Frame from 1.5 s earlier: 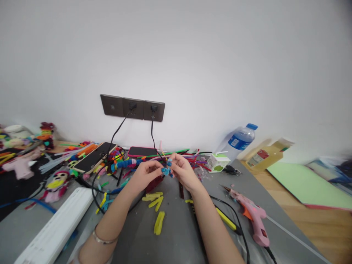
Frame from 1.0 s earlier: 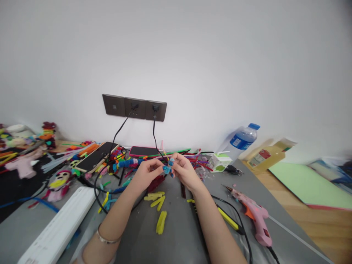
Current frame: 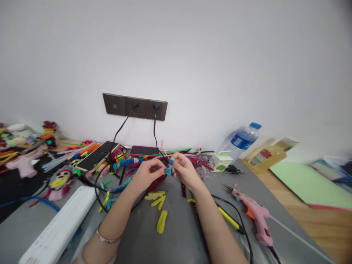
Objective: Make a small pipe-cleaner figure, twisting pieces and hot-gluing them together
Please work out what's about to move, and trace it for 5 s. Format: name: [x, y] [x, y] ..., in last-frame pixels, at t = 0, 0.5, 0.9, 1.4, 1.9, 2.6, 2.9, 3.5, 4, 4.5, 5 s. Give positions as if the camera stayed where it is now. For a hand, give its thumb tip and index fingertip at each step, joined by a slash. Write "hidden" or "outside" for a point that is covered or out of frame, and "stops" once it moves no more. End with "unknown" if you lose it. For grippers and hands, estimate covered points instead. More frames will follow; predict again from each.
small light-blue pipe-cleaner piece: [168, 171] [168, 169] [165, 166] [165, 167] [167, 168] [168, 170] [169, 170] [169, 171] [169, 168] [165, 161] [164, 162]
left hand: [169, 168]/[166, 173] [169, 167]/[166, 171] [166, 163]/[163, 166] [166, 165]/[166, 165] [168, 166]/[166, 166] [169, 169]/[167, 170] [168, 169]/[168, 169] [170, 170]/[169, 171] [169, 167]/[166, 166] [163, 159]/[162, 161] [163, 161]/[161, 161]

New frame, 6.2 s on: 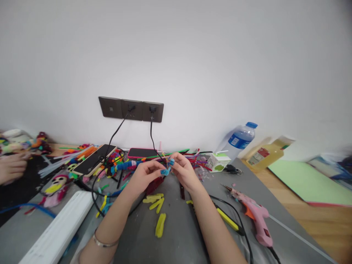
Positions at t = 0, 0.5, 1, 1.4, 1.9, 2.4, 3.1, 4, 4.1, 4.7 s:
small light-blue pipe-cleaner piece: [166, 172] [167, 176] [169, 180] [169, 183] [169, 182] [168, 181] [167, 180] [160, 165] stops
left hand: [167, 170]/[166, 172] [168, 175]/[167, 176] [170, 181]/[169, 181] [170, 184]/[166, 184] [171, 183]/[166, 183] [171, 182]/[171, 175] [170, 180]/[164, 177] [162, 164]/[154, 168] stops
right hand: [170, 161]/[171, 161] [169, 164]/[171, 164] [166, 170]/[168, 169] [162, 174]/[167, 173] [162, 174]/[166, 173] [163, 171]/[165, 170] [165, 166]/[162, 171] [164, 164]/[165, 167] [164, 166]/[165, 167] [163, 167]/[165, 169]

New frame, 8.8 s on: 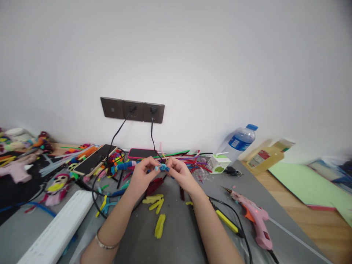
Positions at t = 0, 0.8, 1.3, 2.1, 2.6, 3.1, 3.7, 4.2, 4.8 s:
right hand: [165, 168]/[170, 171] [166, 167]/[168, 171] [166, 166]/[168, 170] [166, 166]/[165, 169] [167, 165]/[166, 167] [168, 162]/[168, 166] stops

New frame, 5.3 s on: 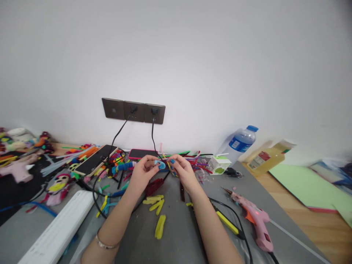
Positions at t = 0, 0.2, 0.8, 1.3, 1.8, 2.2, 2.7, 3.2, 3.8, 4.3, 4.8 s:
small light-blue pipe-cleaner piece: [162, 166] [162, 166] [164, 169] [166, 163] [162, 164] [162, 166] [163, 168] [164, 170] [165, 174] stops
left hand: [163, 166]/[159, 163] [163, 166]/[159, 165] [164, 170]/[163, 168] [160, 164]/[159, 164] [160, 163]/[160, 163] [161, 165]/[160, 165] [165, 168]/[161, 167] [165, 170]/[162, 170] [166, 174]/[162, 176] stops
right hand: [170, 160]/[169, 162] [170, 160]/[168, 161] [165, 165]/[164, 165] [171, 161]/[173, 162] [167, 165]/[169, 165] [167, 165]/[168, 165] [168, 163]/[169, 164] [169, 163]/[169, 163] [166, 167]/[167, 167] stops

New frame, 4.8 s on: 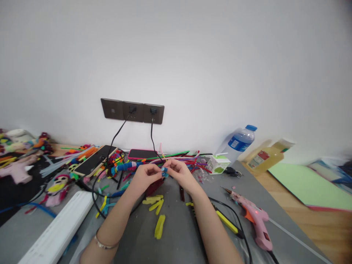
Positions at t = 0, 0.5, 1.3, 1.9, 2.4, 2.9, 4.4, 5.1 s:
small light-blue pipe-cleaner piece: [164, 173] [163, 167] [160, 165] [160, 167] [162, 168] [164, 169] [164, 171] [162, 167]
left hand: [165, 174]/[161, 177] [163, 165]/[159, 172] [162, 163]/[161, 170] [161, 165]/[160, 170] [162, 166]/[158, 176] [164, 168]/[157, 179] [165, 170]/[162, 181] [163, 166]/[161, 177]
right hand: [163, 168]/[164, 169] [167, 163]/[169, 164] [165, 166]/[166, 167] [164, 171]/[166, 165] [168, 163]/[169, 167] [170, 159]/[173, 166] [172, 161]/[173, 166] [170, 165]/[169, 165]

